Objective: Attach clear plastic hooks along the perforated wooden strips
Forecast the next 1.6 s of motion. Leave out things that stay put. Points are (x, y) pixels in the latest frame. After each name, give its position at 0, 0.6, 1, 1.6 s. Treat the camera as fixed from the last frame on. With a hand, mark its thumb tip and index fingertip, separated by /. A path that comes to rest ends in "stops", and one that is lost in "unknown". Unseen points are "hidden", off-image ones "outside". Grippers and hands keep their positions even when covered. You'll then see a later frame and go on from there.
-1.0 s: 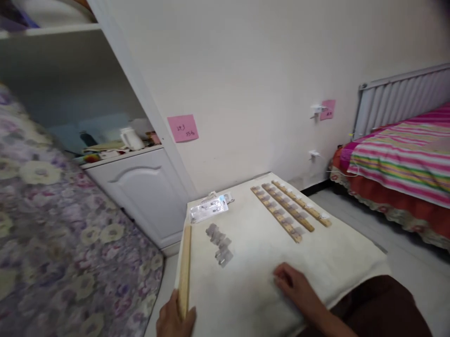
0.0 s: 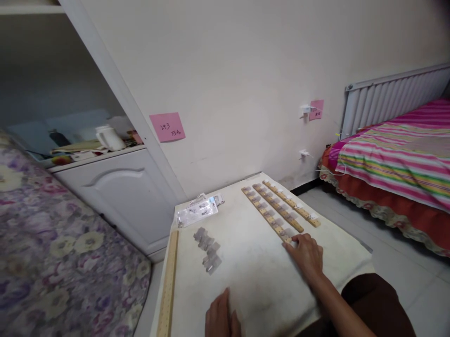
right hand: (287, 242)/(294, 242) (286, 240)/(292, 242) (284, 238)/(291, 236) (280, 238)/(284, 239)

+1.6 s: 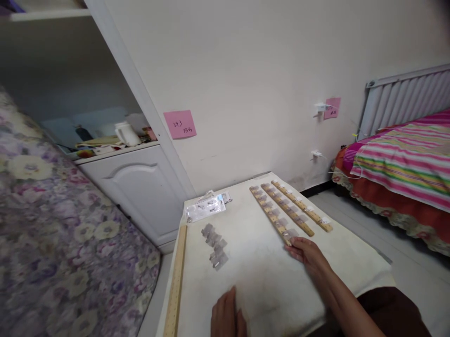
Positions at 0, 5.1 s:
perforated wooden strip: (271, 214) (177, 305)
left hand: (237, 310)/(235, 290) (168, 326)/(170, 308)
right hand: (289, 239)/(292, 241) outside

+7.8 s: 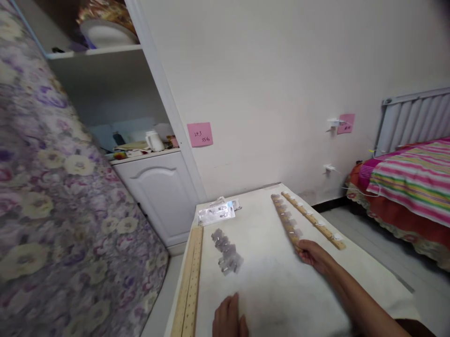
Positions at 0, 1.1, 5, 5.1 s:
perforated wooden strip: (288, 223) (237, 282) hidden (219, 293)
left hand: (239, 315)/(237, 297) (263, 329)/(233, 287) (206, 300)/(204, 281) (198, 309)/(195, 290)
right hand: (295, 244)/(298, 246) outside unknown

